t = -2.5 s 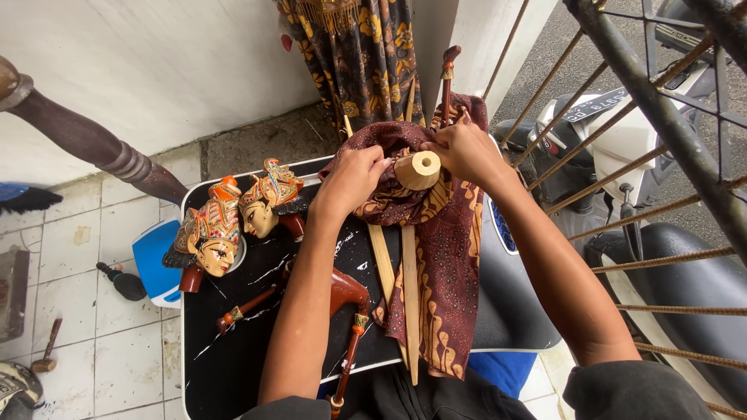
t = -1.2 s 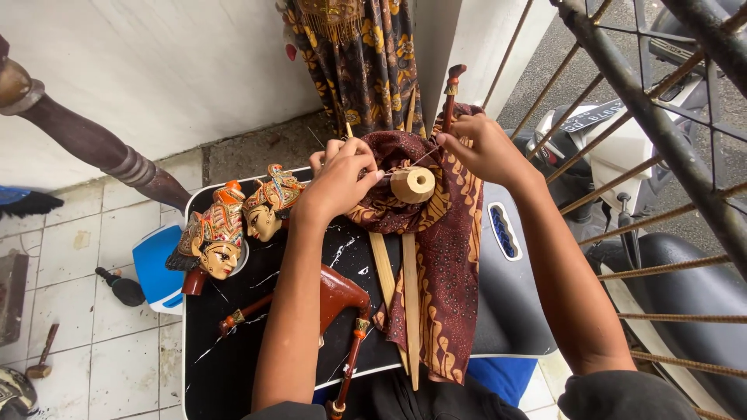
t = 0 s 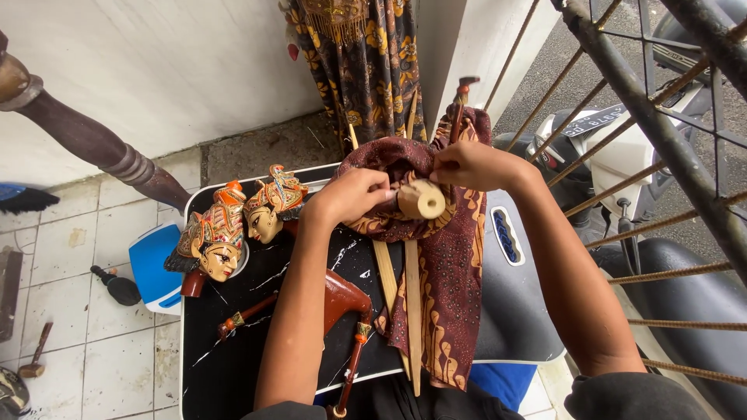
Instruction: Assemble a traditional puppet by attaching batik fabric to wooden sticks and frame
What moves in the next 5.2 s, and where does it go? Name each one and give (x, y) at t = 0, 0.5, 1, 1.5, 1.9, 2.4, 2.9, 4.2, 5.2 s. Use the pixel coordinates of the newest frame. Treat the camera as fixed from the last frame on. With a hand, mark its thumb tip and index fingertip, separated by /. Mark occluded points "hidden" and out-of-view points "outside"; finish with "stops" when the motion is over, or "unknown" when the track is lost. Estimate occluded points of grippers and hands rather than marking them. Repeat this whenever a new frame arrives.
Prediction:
wooden puppet body with red arms: (421, 199) (427, 207) (421, 211) (414, 216) (415, 219) (418, 218) (419, 219) (413, 220) (412, 223)
maroon batik skirt cloth: (393, 177) (395, 180) (397, 185) (393, 194) (391, 196) (383, 188) (378, 190) stops
left hand: (389, 195)/(387, 201) (399, 193)/(396, 199) (408, 174)/(407, 182) (412, 161)/(401, 174) (385, 165)/(380, 179) (401, 192)/(413, 185) (411, 205)/(411, 174) (428, 225)/(399, 174) (422, 225)/(400, 184)
right hand: (435, 179)/(439, 182) (430, 184)/(437, 191) (417, 170)/(408, 171) (401, 184)/(395, 178) (415, 179)/(405, 184) (424, 175)/(417, 180) (432, 170)/(422, 176) (424, 170)/(418, 179) (417, 170)/(415, 187)

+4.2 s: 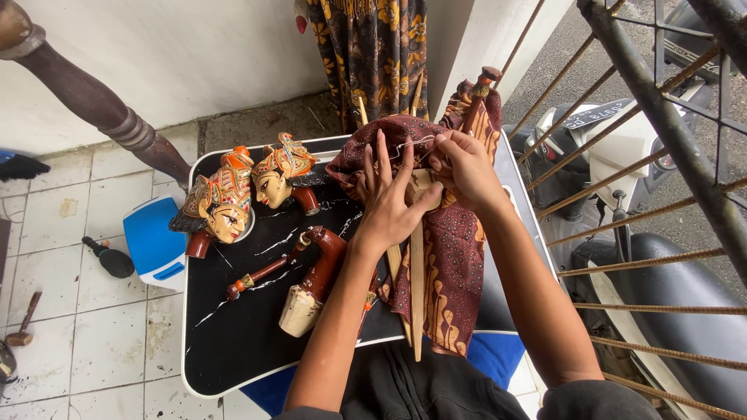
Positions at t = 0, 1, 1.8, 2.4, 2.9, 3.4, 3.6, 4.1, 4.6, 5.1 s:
thin white string: (417, 144) (413, 147) (415, 148) (419, 154) (412, 162) (393, 165) (394, 159) (380, 154) (409, 169) (416, 169)
left hand: (441, 187)/(411, 138) (434, 187)/(411, 150) (434, 188)/(411, 151) (434, 181)/(407, 142) (397, 159)/(400, 172) (363, 138)/(372, 156) (387, 138)/(391, 136) (361, 151)/(349, 91) (396, 175)/(398, 159) (400, 176)/(402, 173)
right hand: (437, 136)/(430, 145) (429, 137)/(425, 154) (430, 140)/(419, 149) (427, 153)/(422, 162) (423, 156)/(422, 166) (422, 153)/(420, 159) (401, 175)/(396, 164) (405, 174)/(402, 174) (429, 154)/(420, 150) (438, 155)/(429, 150)

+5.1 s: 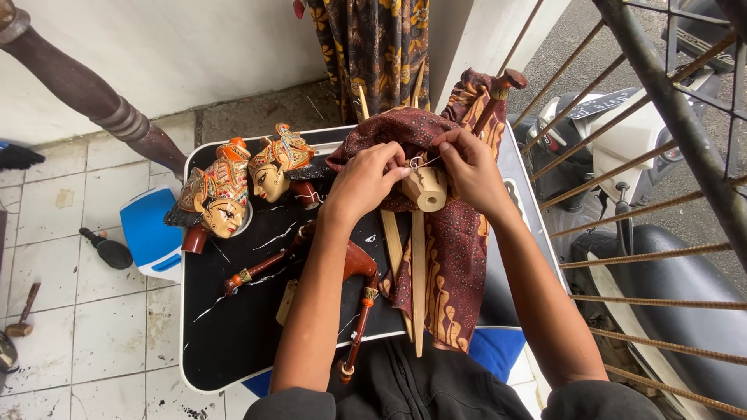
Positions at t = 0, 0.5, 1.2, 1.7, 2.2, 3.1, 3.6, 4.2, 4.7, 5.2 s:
wooden puppet body with red arms: (425, 188) (427, 187) (428, 187) (429, 184) (429, 179) (428, 181) (429, 182) (434, 190) (433, 178) (435, 173)
maroon batik skirt cloth: (399, 147) (400, 145) (400, 142) (401, 137) (401, 132) (395, 136) (398, 137) (404, 141) (402, 134) (400, 128)
thin white string: (420, 163) (423, 161) (422, 161) (426, 159) (432, 158) (422, 158) (418, 159) (418, 171) (420, 160) (437, 144)
left hand: (404, 171)/(405, 167) (405, 166)/(411, 162) (413, 161)/(409, 166) (410, 159)/(406, 167) (409, 157)/(404, 164) (405, 160)/(399, 165) (403, 158)/(395, 167) (397, 176)/(389, 183) (405, 160)/(394, 175) (415, 124)/(420, 147)
right hand: (442, 148)/(433, 143) (444, 146)/(434, 141) (437, 145)/(429, 143) (446, 150)/(439, 144) (461, 164)/(452, 144) (444, 153)/(445, 155) (435, 154)/(451, 162) (441, 161)/(460, 167) (443, 149)/(448, 162) (451, 120)/(449, 142)

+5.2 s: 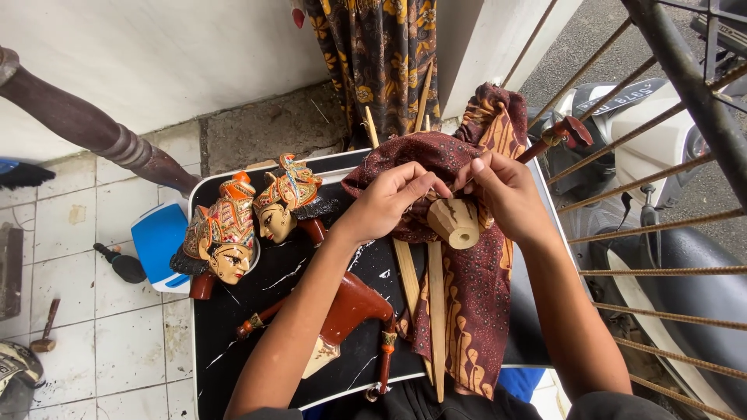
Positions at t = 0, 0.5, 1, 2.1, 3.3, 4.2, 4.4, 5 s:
thin white string: (455, 190) (448, 181) (452, 166) (461, 160) (460, 179) (453, 180) (458, 179) (445, 185)
left hand: (431, 174)/(437, 195) (432, 163)/(436, 164) (432, 169)/(441, 154) (438, 172)/(448, 152) (455, 180)/(448, 175) (459, 184)/(440, 175) (456, 188)/(447, 175) (439, 180)/(444, 174)
right hand: (470, 160)/(468, 183) (459, 176)/(454, 166) (458, 173)/(463, 155) (467, 157)/(464, 168) (463, 171)/(459, 172) (463, 174)/(456, 173) (467, 172)/(459, 175) (464, 186)/(458, 187)

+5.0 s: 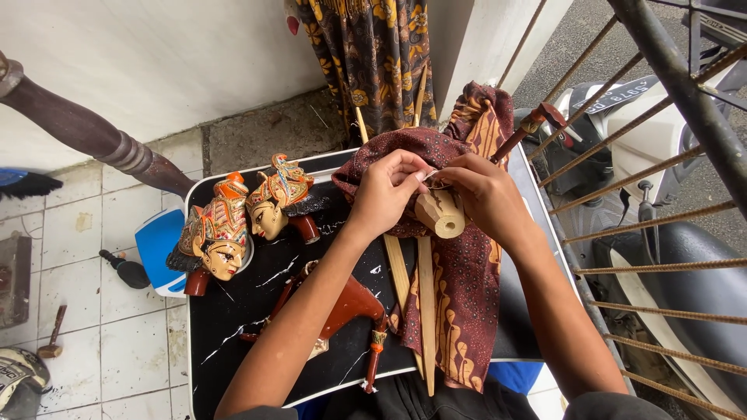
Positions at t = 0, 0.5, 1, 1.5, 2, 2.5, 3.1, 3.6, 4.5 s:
thin white string: (430, 177) (431, 174) (421, 184) (417, 191) (414, 197) (426, 188) (416, 199) (412, 206) (406, 236)
left hand: (424, 173)/(429, 167) (427, 171)/(436, 160) (405, 174)/(407, 182) (382, 194)/(373, 203) (378, 209)/(372, 213) (408, 203)/(415, 180) (390, 217)/(384, 213) (382, 228)/(377, 230) (386, 170)/(372, 130)
right hand: (447, 177)/(441, 178) (445, 170)/(438, 172) (451, 175)/(444, 173) (470, 180)/(466, 176) (479, 189)/(472, 184) (467, 187)/(448, 175) (468, 187)/(464, 183) (469, 188)/(467, 188) (432, 232)/(435, 182)

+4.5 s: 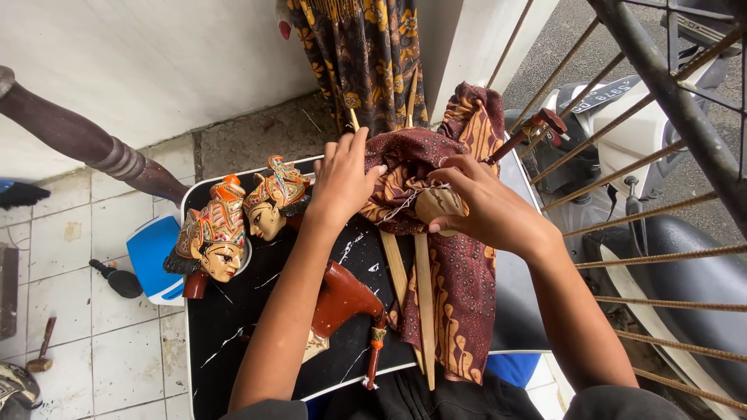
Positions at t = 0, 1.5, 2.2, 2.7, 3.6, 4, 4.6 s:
wooden puppet body with red arms: (441, 207) (443, 219) (448, 216) (445, 214) (438, 219) stops
maroon batik skirt cloth: (404, 175) (401, 192) (403, 194) (404, 201) (401, 195) (404, 193) (391, 201)
left hand: (381, 169)/(365, 130) (381, 163)/(387, 164) (405, 155)/(388, 155) (404, 153)/(390, 140) (401, 156)/(391, 151) (384, 162)/(383, 154) (349, 161)/(351, 159)
right hand: (428, 227)/(429, 179) (440, 237)/(438, 179) (449, 247)/(451, 208) (444, 251)/(442, 222) (446, 209)/(440, 197) (445, 227)/(451, 187) (393, 219)/(390, 202)

